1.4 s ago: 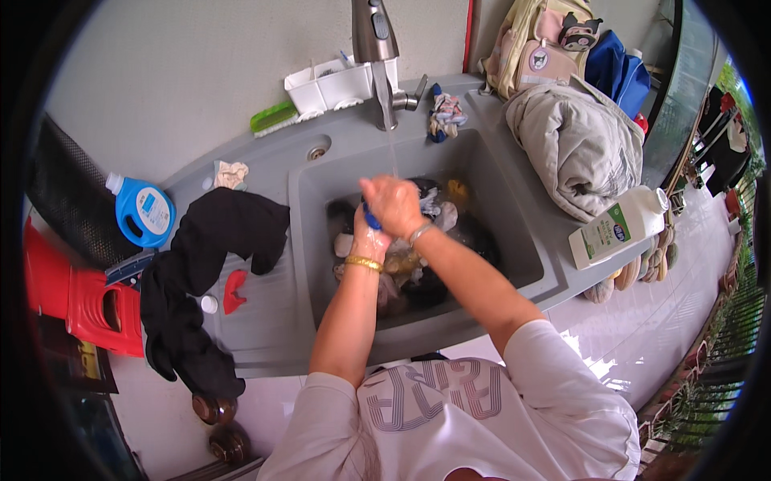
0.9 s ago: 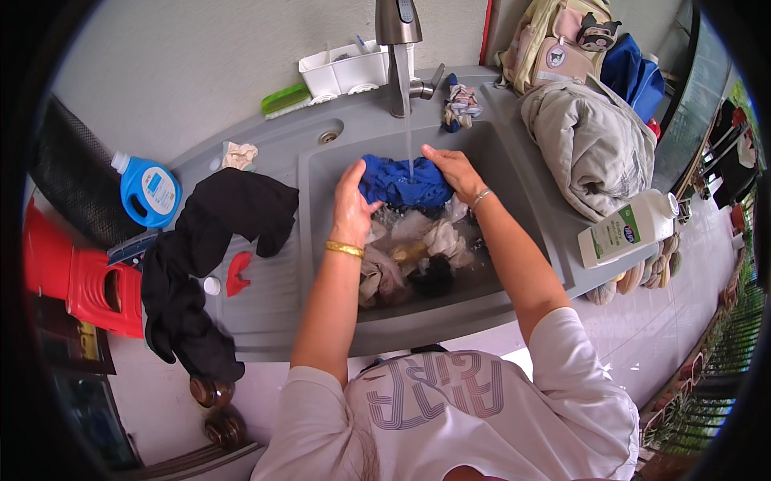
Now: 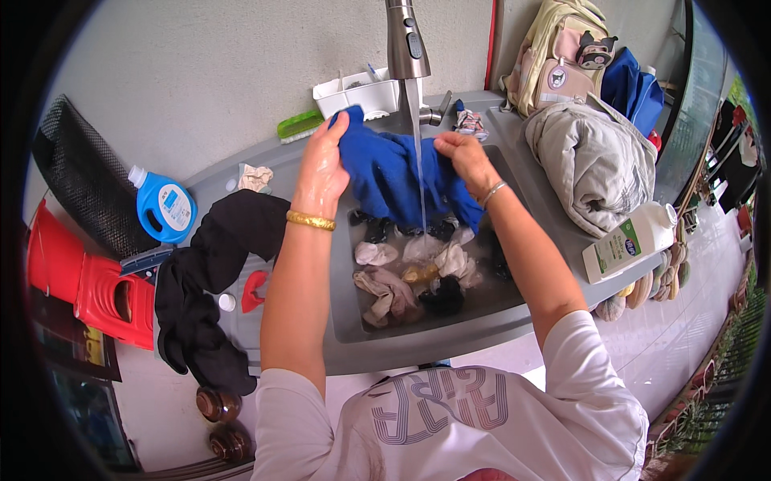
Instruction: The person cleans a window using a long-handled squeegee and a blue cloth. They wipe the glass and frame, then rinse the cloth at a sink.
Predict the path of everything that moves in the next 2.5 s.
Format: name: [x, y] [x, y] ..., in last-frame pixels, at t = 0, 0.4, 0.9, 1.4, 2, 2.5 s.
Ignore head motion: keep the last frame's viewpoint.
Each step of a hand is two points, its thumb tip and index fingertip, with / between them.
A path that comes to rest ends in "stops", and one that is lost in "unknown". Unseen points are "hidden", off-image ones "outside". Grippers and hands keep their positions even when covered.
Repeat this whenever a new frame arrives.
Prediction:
blue cloth: [401, 174] [379, 161] [385, 163] [403, 178] [396, 179] [404, 164]
left hand: [346, 112]/[354, 109] [350, 82]/[357, 70] [344, 99]/[350, 89] [410, 156]/[403, 117] [390, 141]/[401, 113] [392, 177]/[419, 178]
right hand: [433, 141]/[425, 143] [416, 162]/[410, 153] [422, 121]/[419, 121] [391, 137]/[393, 127] [398, 184]/[397, 155] [390, 139]/[392, 124]

